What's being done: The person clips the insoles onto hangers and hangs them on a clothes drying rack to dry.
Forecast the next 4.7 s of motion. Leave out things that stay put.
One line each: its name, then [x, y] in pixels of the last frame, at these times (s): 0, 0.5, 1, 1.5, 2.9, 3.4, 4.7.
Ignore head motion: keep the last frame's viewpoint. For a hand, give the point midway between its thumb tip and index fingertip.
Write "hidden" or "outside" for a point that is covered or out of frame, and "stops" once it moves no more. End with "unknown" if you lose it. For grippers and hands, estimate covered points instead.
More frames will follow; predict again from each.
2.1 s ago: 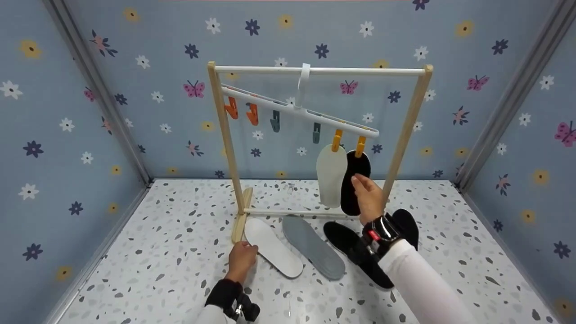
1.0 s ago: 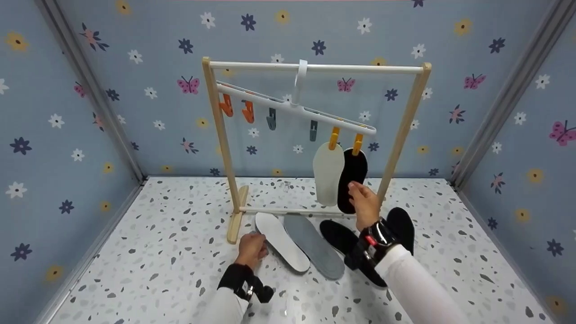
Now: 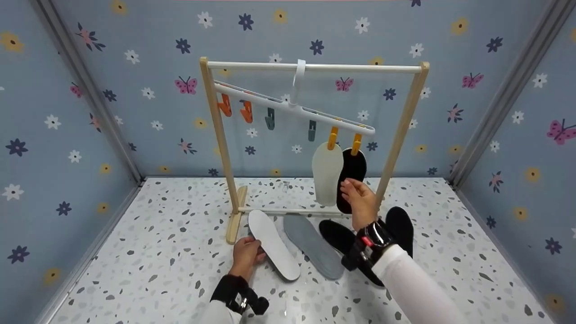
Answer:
white insole: [273, 245] [269, 241] [269, 237] [275, 234] [285, 235] [286, 237] [298, 229]
left hand: [253, 237] [249, 233] [250, 230] [256, 227] [264, 228] [266, 229] [278, 221]
right hand: [339, 177] [333, 173] [328, 167] [322, 151] [309, 126] stops

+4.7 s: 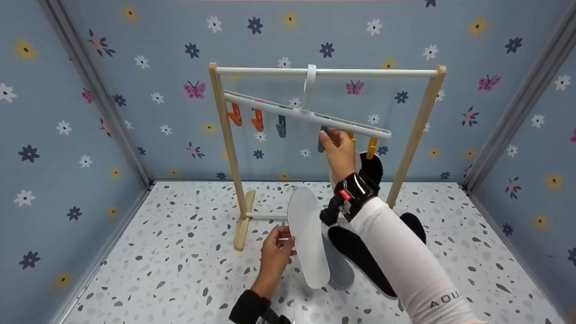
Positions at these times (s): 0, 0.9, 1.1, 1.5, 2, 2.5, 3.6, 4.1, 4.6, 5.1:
white insole: [308, 237] [318, 227] [320, 224] [322, 216] [324, 212] [326, 206] [330, 198] stops
left hand: [287, 228] [297, 218] [298, 215] [300, 206] [302, 202] [304, 196] [306, 190] [306, 188] stops

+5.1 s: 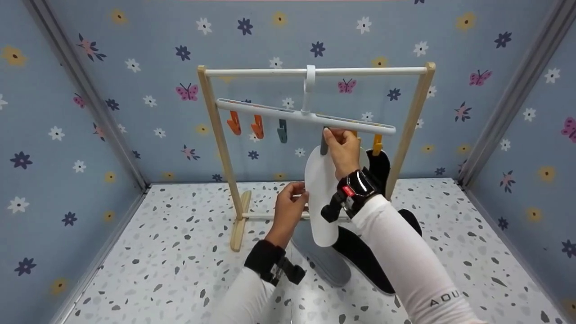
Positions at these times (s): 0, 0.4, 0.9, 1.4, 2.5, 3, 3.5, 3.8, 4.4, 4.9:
white insole: [321, 195] [322, 195] [321, 194] [318, 178] stops
black insole: [412, 222] [412, 222] [412, 222] [412, 222] [412, 222] [412, 222] [412, 222] [412, 222] [412, 222] [404, 250]
left hand: [302, 184] [303, 184] [301, 186] [299, 188] [289, 225] [287, 233] [283, 239] [279, 240] [277, 240] [273, 238]
right hand: [320, 128] [320, 129] [320, 130] [320, 129] [325, 138] [331, 149] [341, 167] [355, 184] [383, 219] [400, 237]

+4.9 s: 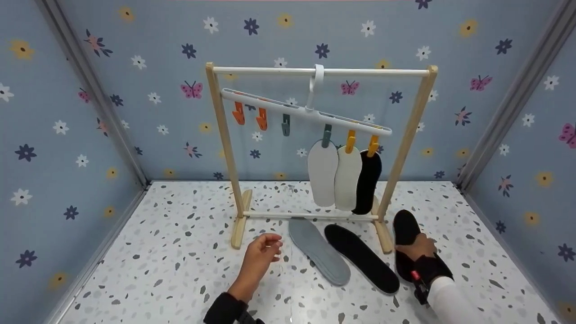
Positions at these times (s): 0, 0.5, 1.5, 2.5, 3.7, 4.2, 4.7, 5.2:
black insole: [408, 246] [409, 248] [396, 243] [377, 248] [351, 252] [349, 249] [340, 244] [328, 245]
left hand: [275, 235] [272, 229] [270, 212] [271, 157] [278, 123] [279, 114] [283, 116] [288, 123]
right hand: [400, 238] [404, 245] [400, 243] [373, 249] [338, 257] [335, 259] [328, 255] [319, 254]

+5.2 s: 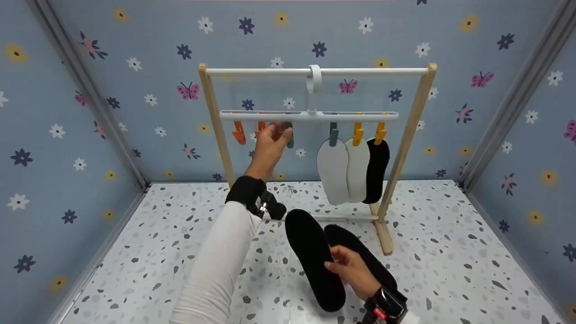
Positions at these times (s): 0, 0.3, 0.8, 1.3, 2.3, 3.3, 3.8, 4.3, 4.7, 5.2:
black insole: [315, 259] [311, 254] [311, 230] [308, 218] [307, 202] [306, 199] [304, 195] stops
right hand: [317, 256] [314, 251] [313, 231] [310, 218] [307, 204] [308, 201] stops

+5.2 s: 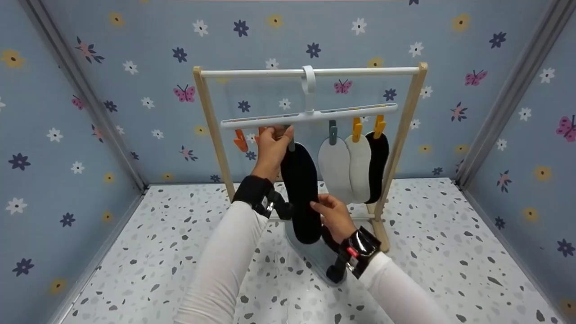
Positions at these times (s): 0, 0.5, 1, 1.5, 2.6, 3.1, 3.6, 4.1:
black insole: [301, 192] [297, 188] [293, 176] [289, 178] [283, 176] stops
black insole: [334, 242] [334, 242] [334, 242] [334, 242] [334, 242] [349, 255] stops
white hanger with colored clips: [310, 116] [307, 117] [298, 117] stops
left hand: [284, 125] [282, 125] [279, 126] [280, 134] [261, 145] [253, 137] [253, 131] [252, 129]
right hand: [305, 197] [306, 211] [320, 217] [333, 229] [352, 239] [350, 247] [352, 247] [354, 243]

